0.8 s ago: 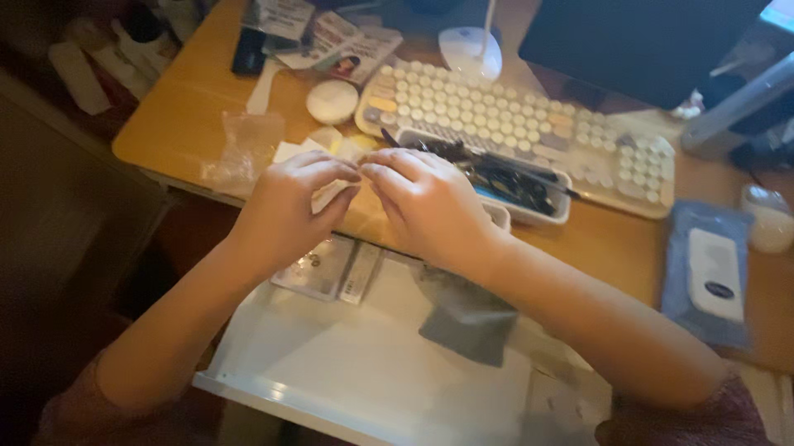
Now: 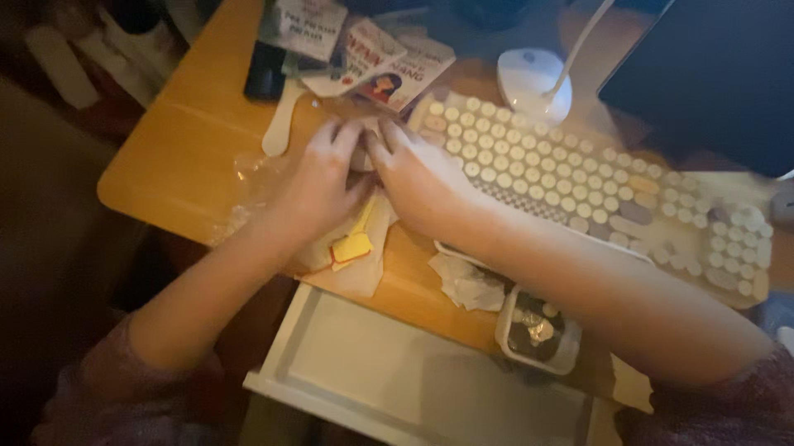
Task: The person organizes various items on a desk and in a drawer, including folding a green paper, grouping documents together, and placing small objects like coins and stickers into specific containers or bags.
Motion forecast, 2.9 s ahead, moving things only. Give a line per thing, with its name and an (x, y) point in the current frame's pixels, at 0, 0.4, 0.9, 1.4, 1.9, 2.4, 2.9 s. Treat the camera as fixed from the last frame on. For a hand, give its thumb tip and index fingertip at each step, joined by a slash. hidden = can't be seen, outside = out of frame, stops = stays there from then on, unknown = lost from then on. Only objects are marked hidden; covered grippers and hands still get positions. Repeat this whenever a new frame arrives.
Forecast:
round white compact case: (363, 142) (375, 166) (497, 403) outside outside outside outside
white desk drawer: (478, 396) (478, 396) (528, 388) outside outside outside outside
left hand: (371, 177)/(364, 125) (372, 196)/(365, 132) (477, 409)/(492, 349) outside outside outside outside/(598, 440)
right hand: (384, 179)/(373, 138) (414, 247)/(392, 190) outside outside outside outside outside

